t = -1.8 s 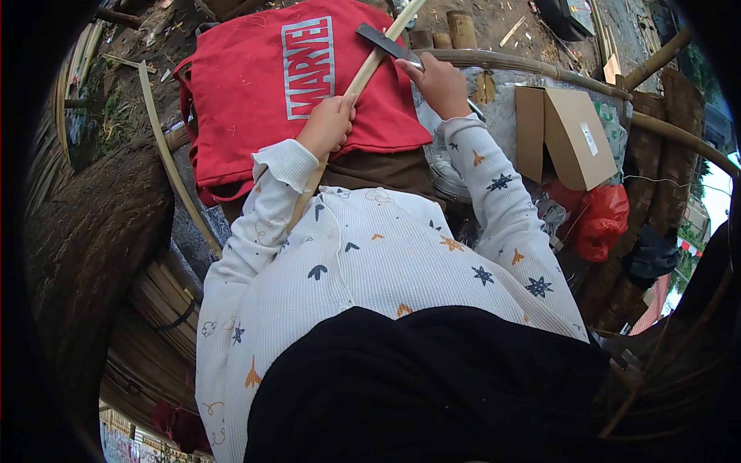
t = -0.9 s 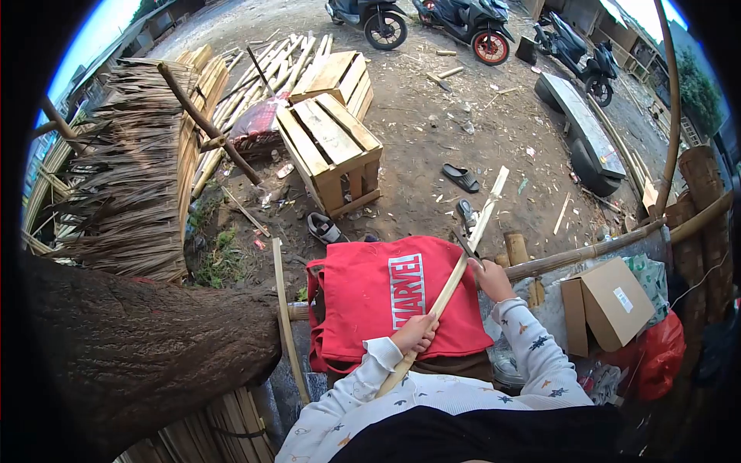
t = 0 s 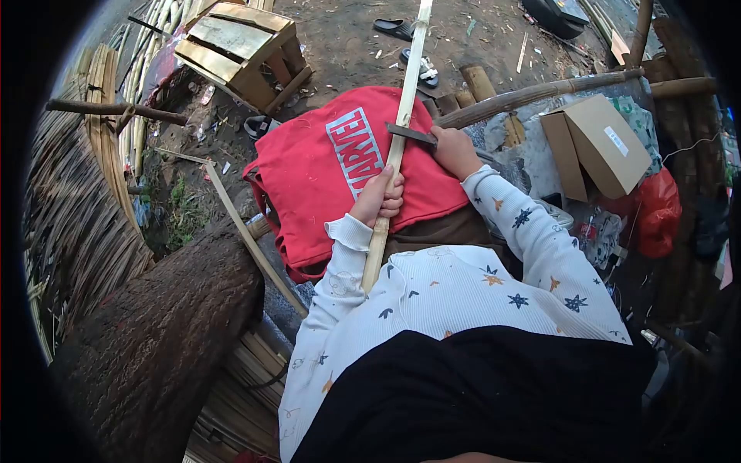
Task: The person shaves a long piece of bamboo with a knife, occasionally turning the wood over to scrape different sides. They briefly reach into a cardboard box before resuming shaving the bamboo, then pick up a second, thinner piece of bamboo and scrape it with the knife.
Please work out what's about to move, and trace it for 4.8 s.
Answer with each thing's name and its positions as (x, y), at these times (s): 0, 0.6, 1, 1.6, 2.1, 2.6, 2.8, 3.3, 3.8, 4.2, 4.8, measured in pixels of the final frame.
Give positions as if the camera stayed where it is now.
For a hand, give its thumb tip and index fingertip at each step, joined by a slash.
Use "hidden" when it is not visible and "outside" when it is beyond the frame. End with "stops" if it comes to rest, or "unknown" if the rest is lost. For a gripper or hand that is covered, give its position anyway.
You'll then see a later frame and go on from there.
flat-bladed knife with metal handle: (431, 140) (425, 130) (418, 89) (426, 110) (414, 79) (420, 72) (428, 114) (426, 92) (431, 77) (431, 89) (424, 87)
right hand: (435, 140)/(438, 139) (433, 127)/(434, 130) (424, 87)/(426, 91) (425, 115)/(428, 113) (422, 82)/(424, 83) (425, 82)/(428, 81) (428, 120)/(430, 118) (427, 92)/(431, 86) (435, 81)/(442, 80) (433, 90)/(441, 90) (431, 89)/(435, 88)

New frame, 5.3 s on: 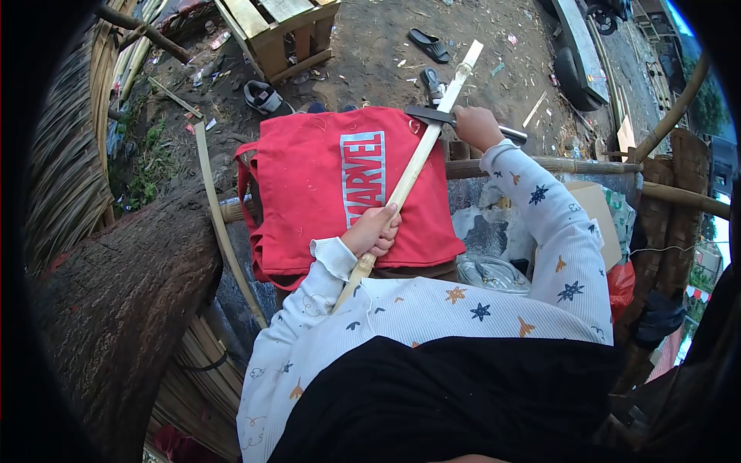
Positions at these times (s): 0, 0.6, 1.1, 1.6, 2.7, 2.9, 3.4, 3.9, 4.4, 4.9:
long pale bamboo strip: (409, 178) (412, 178) (413, 177) (414, 177) (415, 180) (412, 177) (405, 182) (408, 183) (408, 191) (390, 185)
flat-bladed knife with metal handle: (454, 120) (464, 92) (466, 102) (468, 101) (468, 107) (482, 102) (458, 127) (461, 119) (443, 167) (458, 164)
left hand: (395, 204)/(391, 224) (397, 206)/(394, 226) (397, 206)/(393, 226) (399, 206)/(395, 225) (401, 209)/(397, 229) (398, 204)/(394, 224) (389, 201)/(386, 220) (396, 203)/(392, 223) (398, 205)/(394, 227) (382, 197)/(381, 220)
right hand: (460, 116)/(464, 115) (473, 99)/(475, 100) (473, 100)/(477, 101) (475, 102)/(476, 101) (477, 106)/(479, 105) (483, 110)/(488, 110) (458, 134)/(466, 133) (463, 128)/(469, 128) (450, 170)/(451, 166) (455, 182)/(463, 186)

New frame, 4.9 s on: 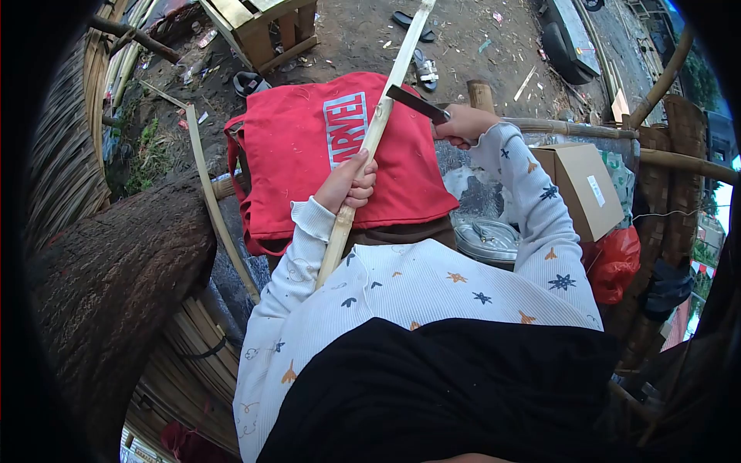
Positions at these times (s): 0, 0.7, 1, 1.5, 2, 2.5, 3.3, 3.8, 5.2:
long pale bamboo strip: (373, 137) (372, 140) (401, 158) (402, 155) (401, 153) (398, 156) (387, 152) (384, 156) (390, 138)
flat-bladed knife with metal handle: (441, 116) (430, 121) (441, 172) (439, 155) (435, 169) (451, 132) (421, 139) (427, 122) (416, 132)
left hand: (366, 149)/(366, 172) (366, 154)/(365, 177) (395, 166)/(392, 186) (395, 167)/(389, 185) (394, 163)/(389, 184) (392, 164)/(388, 185) (379, 157)/(379, 177) (378, 154)/(377, 173) (380, 150)/(378, 170)
right hand: (439, 134)/(449, 138) (426, 132)/(432, 129) (433, 178)/(441, 171) (436, 164)/(443, 156) (431, 167)/(437, 159) (448, 137)/(457, 132) (421, 141)/(428, 153) (417, 118)/(431, 134) (405, 129)/(422, 144)

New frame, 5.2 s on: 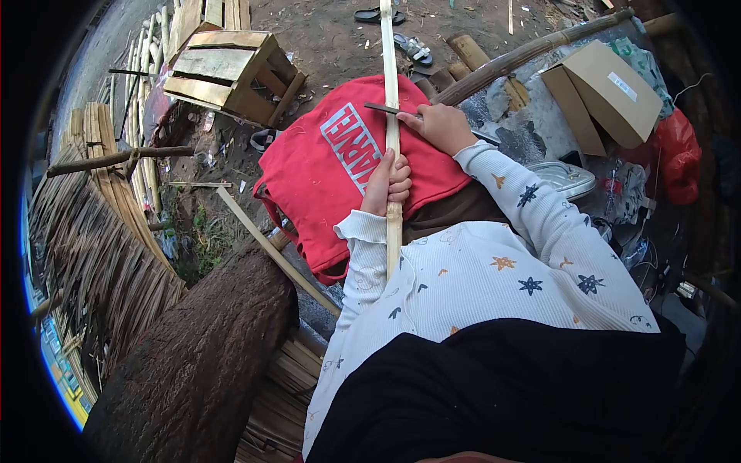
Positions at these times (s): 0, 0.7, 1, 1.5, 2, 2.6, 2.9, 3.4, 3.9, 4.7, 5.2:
flat-bladed knife with metal handle: (415, 116) (421, 120) (425, 143) (432, 124) (439, 128) (436, 100) (428, 108) (425, 80) (419, 70) (417, 58) (430, 94)
left hand: (389, 149)/(396, 168) (391, 151)/(398, 169) (390, 154)/(397, 173) (398, 154)/(405, 174) (402, 157)/(408, 177) stops
right hand: (401, 118)/(428, 123) (405, 124)/(426, 120) (412, 154)/(434, 138) (417, 131)/(442, 123) (427, 142)/(450, 125) (422, 107)/(444, 101) (417, 116)/(442, 110) (417, 89)/(443, 91) (418, 77)/(442, 82) (419, 71)/(444, 72) (417, 98)/(443, 91)

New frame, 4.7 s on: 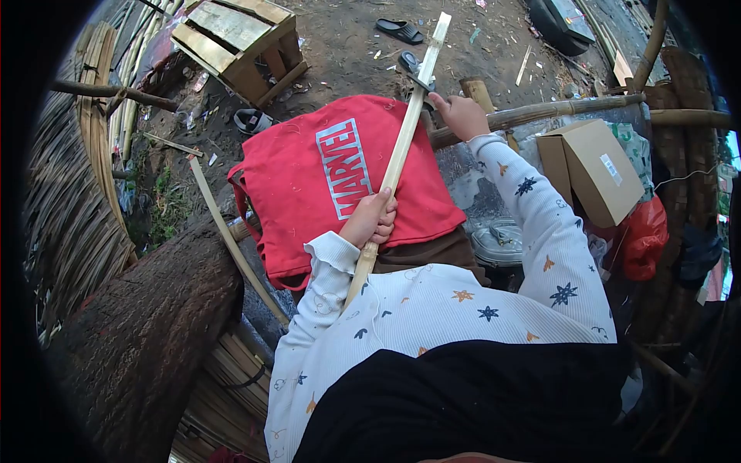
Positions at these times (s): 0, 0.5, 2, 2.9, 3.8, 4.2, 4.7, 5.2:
long pale bamboo strip: (396, 166) (398, 164) (383, 154) (384, 155) (384, 149) (384, 145) (386, 139) (387, 133)
flat-bladed knife with metal handle: (431, 91) (432, 132) (421, 93) (425, 127) (421, 80) (428, 55) (425, 37) (425, 44)
left hand: (389, 187)/(388, 209) (392, 187)/(389, 210) (372, 180)/(370, 199) stops
right hand: (429, 106)/(450, 112) (419, 133)/(445, 132) (410, 95)/(431, 102) (412, 129)/(425, 116) (409, 81)/(424, 73) (416, 66)/(431, 57) (416, 46)/(436, 46) (415, 41)/(432, 40)

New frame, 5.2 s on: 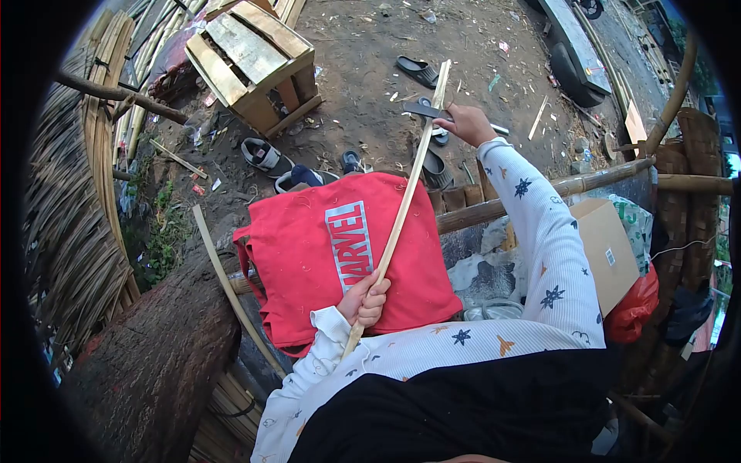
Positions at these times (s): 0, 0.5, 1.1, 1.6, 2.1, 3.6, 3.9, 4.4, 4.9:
long pale bamboo strip: (397, 225) (398, 225) (398, 225) (398, 224) (404, 243) (397, 270) (394, 266) (394, 270) (391, 265)
flat-bladed knife with metal handle: (448, 116) (451, 97) (446, 108) (460, 88) (415, 255) (425, 264) (423, 257) (429, 193) (422, 249)
right hand: (439, 113)/(456, 109) (447, 102)/(459, 99) (448, 104)/(448, 96) (455, 95)/(462, 95) (420, 269)/(426, 256) (421, 268)/(430, 266) (420, 259)/(428, 257) (428, 205)/(436, 205) (420, 249)/(428, 244)

